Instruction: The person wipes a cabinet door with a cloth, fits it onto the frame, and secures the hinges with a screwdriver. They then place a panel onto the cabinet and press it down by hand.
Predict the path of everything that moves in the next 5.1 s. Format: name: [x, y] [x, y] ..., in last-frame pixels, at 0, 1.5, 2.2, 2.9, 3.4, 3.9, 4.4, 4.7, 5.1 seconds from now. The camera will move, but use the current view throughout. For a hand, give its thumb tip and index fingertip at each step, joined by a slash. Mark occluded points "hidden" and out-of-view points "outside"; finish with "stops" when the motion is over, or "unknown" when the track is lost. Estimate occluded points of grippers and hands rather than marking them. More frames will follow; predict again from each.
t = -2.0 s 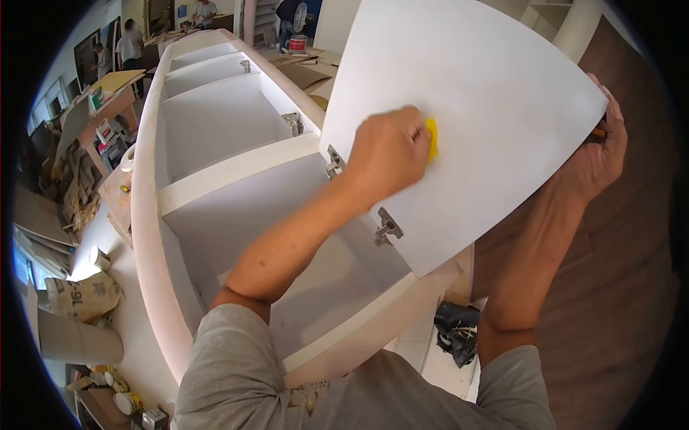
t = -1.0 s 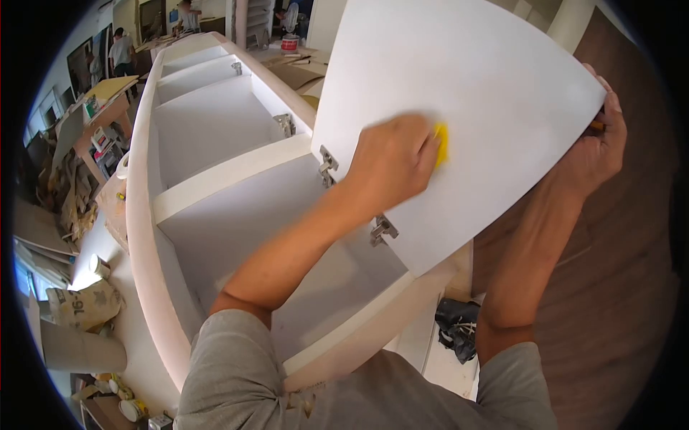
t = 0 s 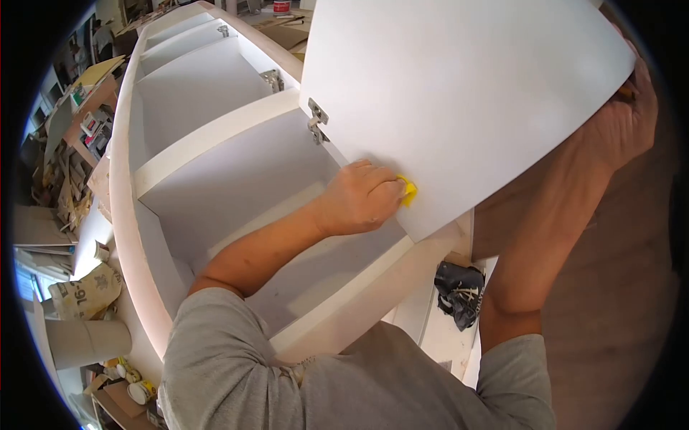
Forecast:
yellow cloth: [407, 190] [332, 63] [184, 139] [224, 123] [217, 126] [227, 123] [236, 120] [196, 138] [283, 81]
white and cream cabinet door: [452, 91] [427, 71] [492, 90] [505, 100] [506, 92] [511, 80] [528, 80] [531, 97] [509, 90]
left hand: [398, 202]/[400, 197] [322, 66]/[314, 69] [184, 135]/[178, 133] [207, 128]/[201, 125] [203, 131]/[198, 127] [195, 129]/[190, 132] [222, 118]/[215, 124] [195, 131]/[190, 134] [280, 84]/[275, 83]

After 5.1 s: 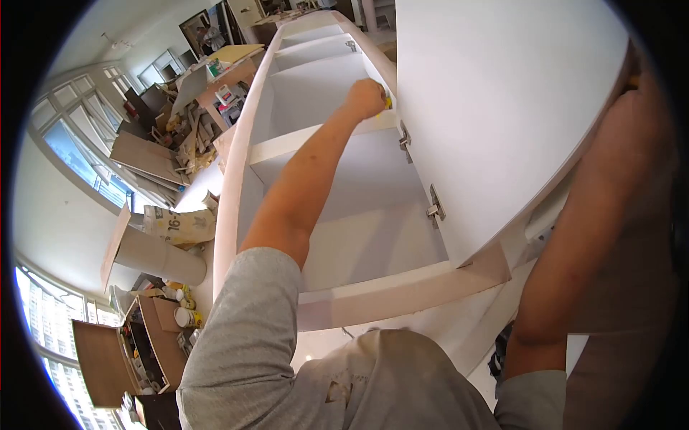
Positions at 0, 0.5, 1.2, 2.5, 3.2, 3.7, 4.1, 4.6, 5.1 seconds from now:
yellow cloth: [388, 102] [379, 124] [369, 130] [263, 128] [218, 141] [163, 297] [208, 343] [283, 358] [311, 363]
white and cream cabinet door: [501, 107] [477, 107] [481, 105] [499, 162] [426, 172] [278, 204] [279, 222] [239, 256] [256, 235]
small red-tipped pencil: hidden hidden hidden hidden hidden hidden hidden [294, 293] [249, 254]
left hand: [384, 104]/[381, 103] [374, 120]/[379, 121] [361, 126]/[367, 126] [258, 118]/[256, 118] [207, 139]/[212, 132] [153, 302]/[155, 294] [202, 346]/[203, 341] [280, 362]/[281, 358] [307, 366]/[308, 364]

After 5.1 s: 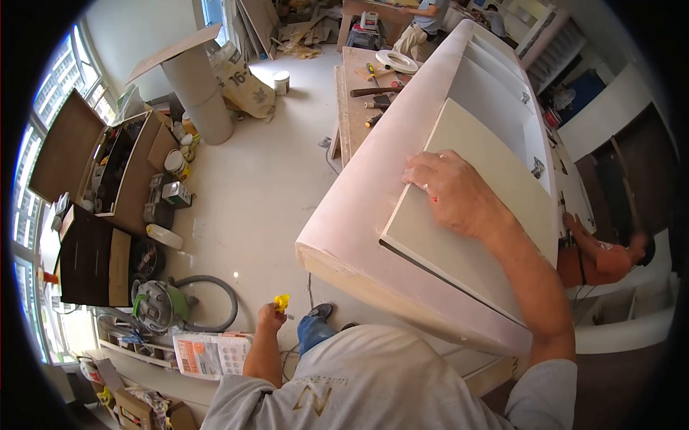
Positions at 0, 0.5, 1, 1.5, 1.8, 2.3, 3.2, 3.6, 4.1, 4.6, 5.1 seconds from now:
yellow cloth: [281, 303] [271, 312] [275, 300] [268, 314] [266, 312] [256, 322] [250, 289] [269, 279] [251, 276] [226, 281] [230, 244]
white and cream cabinet door: [479, 199] [466, 203] [467, 197] [470, 196] [469, 199] [473, 201] [477, 211] [486, 221] stops
left hand: [275, 303]/[277, 302] [264, 313]/[265, 312] [268, 302]/[269, 301] [261, 314]/[261, 314] [259, 311]/[260, 312] [249, 320]/[250, 320] [256, 298]/[255, 298] [277, 286]/[276, 285] [258, 285]/[258, 284] [219, 279]/[220, 280] [218, 232]/[218, 232]
right hand: [430, 191]/[409, 179] [437, 189]/[408, 182] [430, 188]/[420, 187] [430, 189]/[422, 189] [430, 193]/[419, 192] [429, 194]/[419, 192] [485, 264]/[481, 240] [503, 321]/[514, 298] [512, 341]/[519, 318] [483, 285]/[485, 261] [414, 208]/[425, 193]

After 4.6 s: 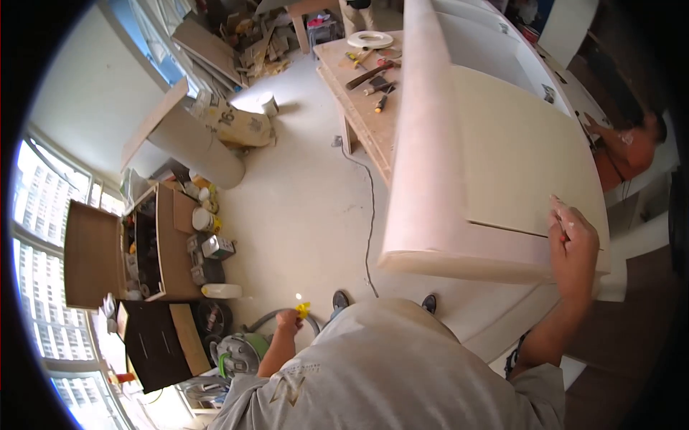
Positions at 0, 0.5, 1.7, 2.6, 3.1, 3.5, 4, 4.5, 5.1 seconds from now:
yellow cloth: [303, 309] [292, 272] [380, 120] [380, 120] [380, 120] [380, 120] [380, 120] [380, 120] hidden
white and cream cabinet door: [517, 156] [517, 156] [532, 164] [598, 113] [609, 129] [616, 139] [623, 151] [611, 185] [601, 183]
black and orange screwdriver: [382, 102] [382, 102] [382, 102] [382, 102] [382, 102] [382, 104] [381, 106] [416, 55] [550, 183]
small red-tipped pencil: hidden hidden [496, 209] hidden hidden hidden hidden hidden [620, 255]
left hand: [297, 311]/[299, 311] [278, 267]/[279, 267] [491, 86]/[490, 83] outside unknown
right hand: [558, 225]/[553, 203] [482, 178]/[485, 161] [482, 190]/[516, 180] [645, 185]/[665, 208] unknown

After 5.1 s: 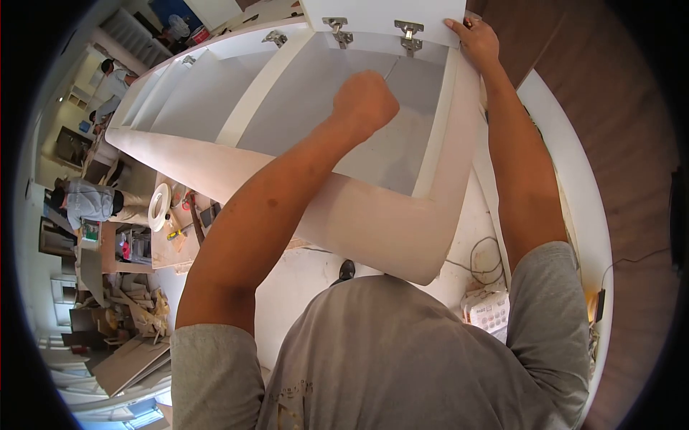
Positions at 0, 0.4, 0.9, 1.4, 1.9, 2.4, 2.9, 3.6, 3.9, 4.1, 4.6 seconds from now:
white and cream cabinet door: [388, 15] [387, 24] [385, 26] [385, 27] [385, 24] [384, 25] [384, 26] outside stops
black and orange screwdriver: [385, 78] [393, 81] [393, 80] [393, 79] [389, 78] [392, 75] [391, 86] [397, 70] [387, 107] [389, 92] [391, 101]
left hand: [383, 95]/[373, 99] [388, 90]/[382, 94] [391, 90]/[384, 91] [391, 90]/[383, 91] [387, 89]/[379, 90] [388, 92]/[381, 91] [398, 75]/[398, 86] [395, 95]/[387, 100] [400, 90]/[400, 98] [398, 96]/[389, 108] [394, 87]/[396, 100]
right hand: [447, 22]/[461, 27] [450, 21]/[465, 28] [449, 22]/[467, 27] [451, 22]/[467, 25] [450, 21]/[465, 29] [450, 22]/[466, 29] [450, 22]/[466, 28] [388, 69]/[389, 71] [393, 91]/[392, 86] [397, 90]/[392, 84] [393, 82]/[395, 80]

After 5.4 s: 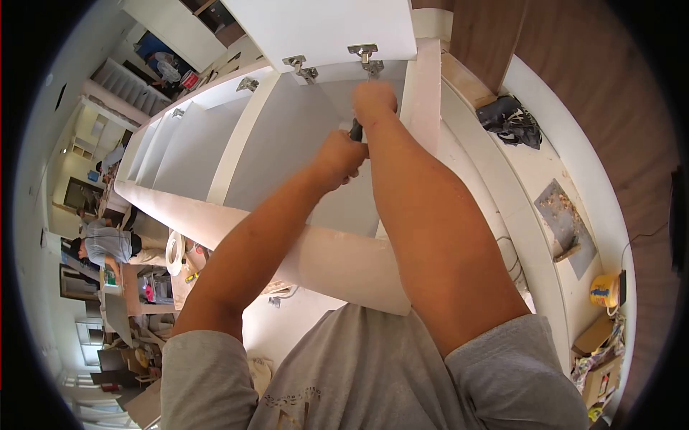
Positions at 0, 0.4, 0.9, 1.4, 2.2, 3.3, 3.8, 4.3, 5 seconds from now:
white and cream cabinet door: [328, 28] [328, 28] [328, 28] [328, 28] [328, 28] [328, 28] hidden hidden [273, 135]
black and orange screwdriver: [356, 128] [356, 123] [359, 117] [285, 126] [291, 120] [289, 123] hidden hidden [163, 195]
left hand: [368, 149]/[358, 148] [369, 138]/[359, 140] [362, 122]/[359, 132] [284, 141]/[279, 153] [287, 137]/[285, 139] [283, 123]/[282, 134] unknown
right hand: [361, 98]/[362, 103] [365, 104]/[365, 106] [368, 97]/[367, 98] [286, 110]/[284, 114] [293, 96]/[289, 106] [291, 95]/[293, 102] unknown

